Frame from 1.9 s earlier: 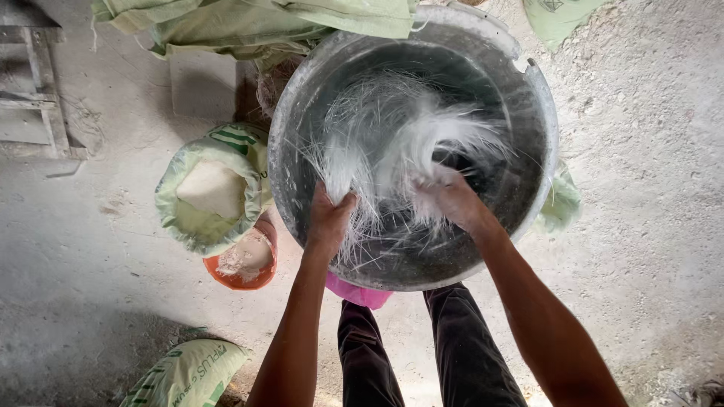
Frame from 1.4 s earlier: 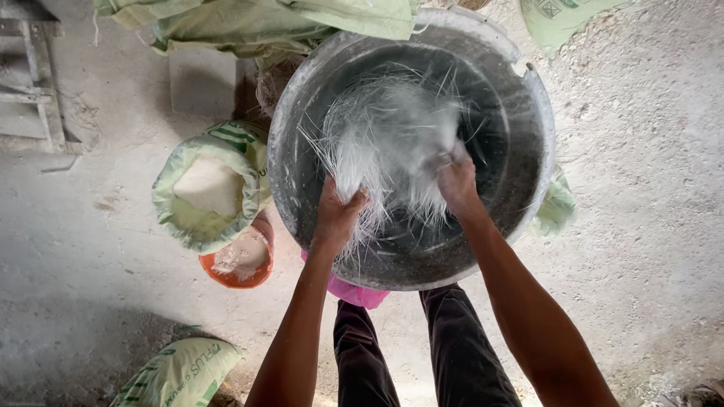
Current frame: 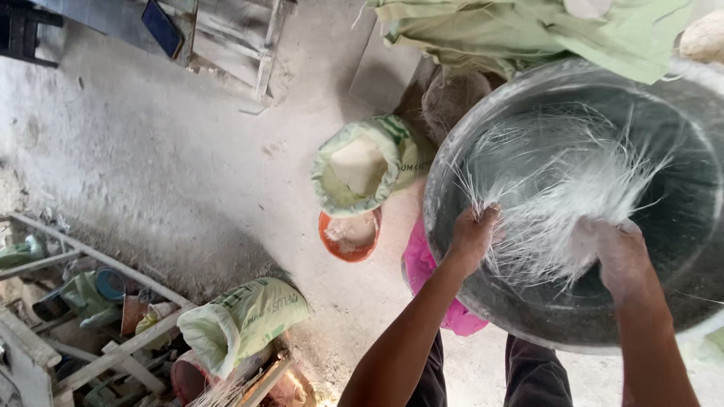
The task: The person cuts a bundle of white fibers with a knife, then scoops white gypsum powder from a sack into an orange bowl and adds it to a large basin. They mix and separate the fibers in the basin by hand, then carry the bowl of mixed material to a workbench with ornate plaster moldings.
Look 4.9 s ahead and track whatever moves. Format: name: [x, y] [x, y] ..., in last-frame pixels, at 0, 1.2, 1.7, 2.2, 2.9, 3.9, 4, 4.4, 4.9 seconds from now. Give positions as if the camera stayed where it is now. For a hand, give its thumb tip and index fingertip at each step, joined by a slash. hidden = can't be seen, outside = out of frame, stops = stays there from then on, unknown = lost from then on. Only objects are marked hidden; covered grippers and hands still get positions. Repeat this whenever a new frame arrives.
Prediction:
bundle of white fibers: [554, 209] [569, 197] [555, 175] [535, 177] [545, 192] [582, 204] [562, 184] [587, 217] [567, 204]
left hand: [500, 200]/[503, 206] [517, 214]/[495, 199] [495, 229]/[480, 197] [485, 249]/[484, 231] [500, 265]/[484, 240] [499, 251]/[484, 248] stops
right hand: [591, 218]/[585, 211] [602, 216]/[581, 205] [586, 186]/[579, 189] [560, 190]/[569, 195] [504, 198]/[503, 195] [588, 207]/[647, 175] [584, 213]/[639, 178] [595, 235]/[633, 207] [596, 228]/[627, 192]

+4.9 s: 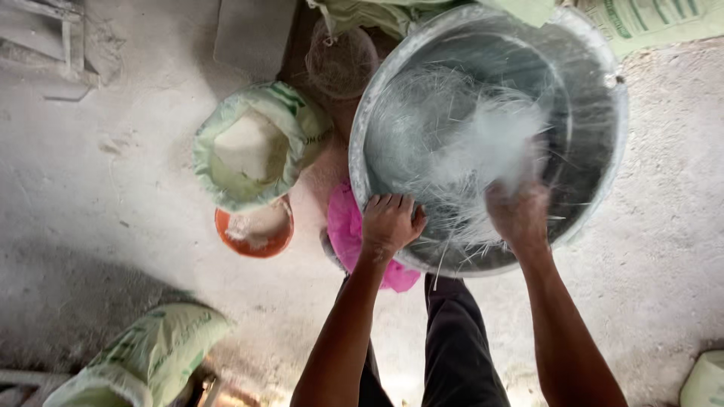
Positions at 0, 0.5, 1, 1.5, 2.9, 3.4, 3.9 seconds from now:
bundle of white fibers: [475, 153] [482, 148] [486, 151] [486, 157] [494, 154] [494, 135] [482, 148]
left hand: [420, 209]/[407, 209] [420, 214]/[406, 212] [417, 211]/[411, 191] [355, 304]/[354, 289] [330, 394]/[316, 378] [340, 399]/[326, 384] outside/[329, 398]
right hand: [499, 170]/[521, 134] [516, 181]/[558, 142] [526, 182]/[554, 155] [523, 170]/[555, 138] [521, 143]/[532, 98] [516, 147]/[526, 105] [493, 136]/[496, 142]

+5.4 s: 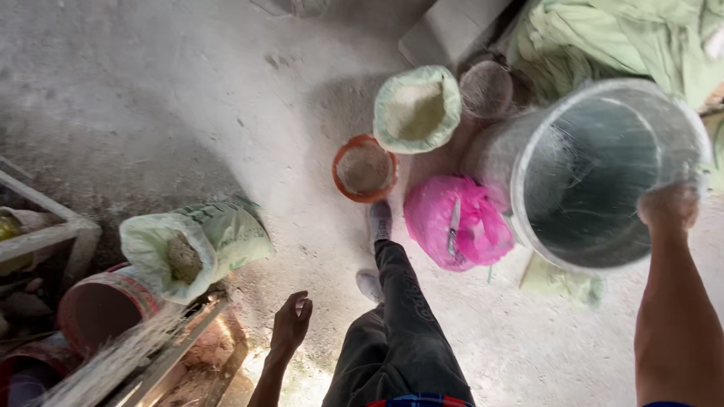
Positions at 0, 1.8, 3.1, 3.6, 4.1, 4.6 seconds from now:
orange plastic bowl: [364, 168] [183, 156] outside outside outside outside
left hand: [311, 300]/[306, 291] [70, 152]/[104, 170] outside outside outside outside
right hand: [659, 167]/[671, 178] [197, 126]/[224, 130] outside outside outside outside

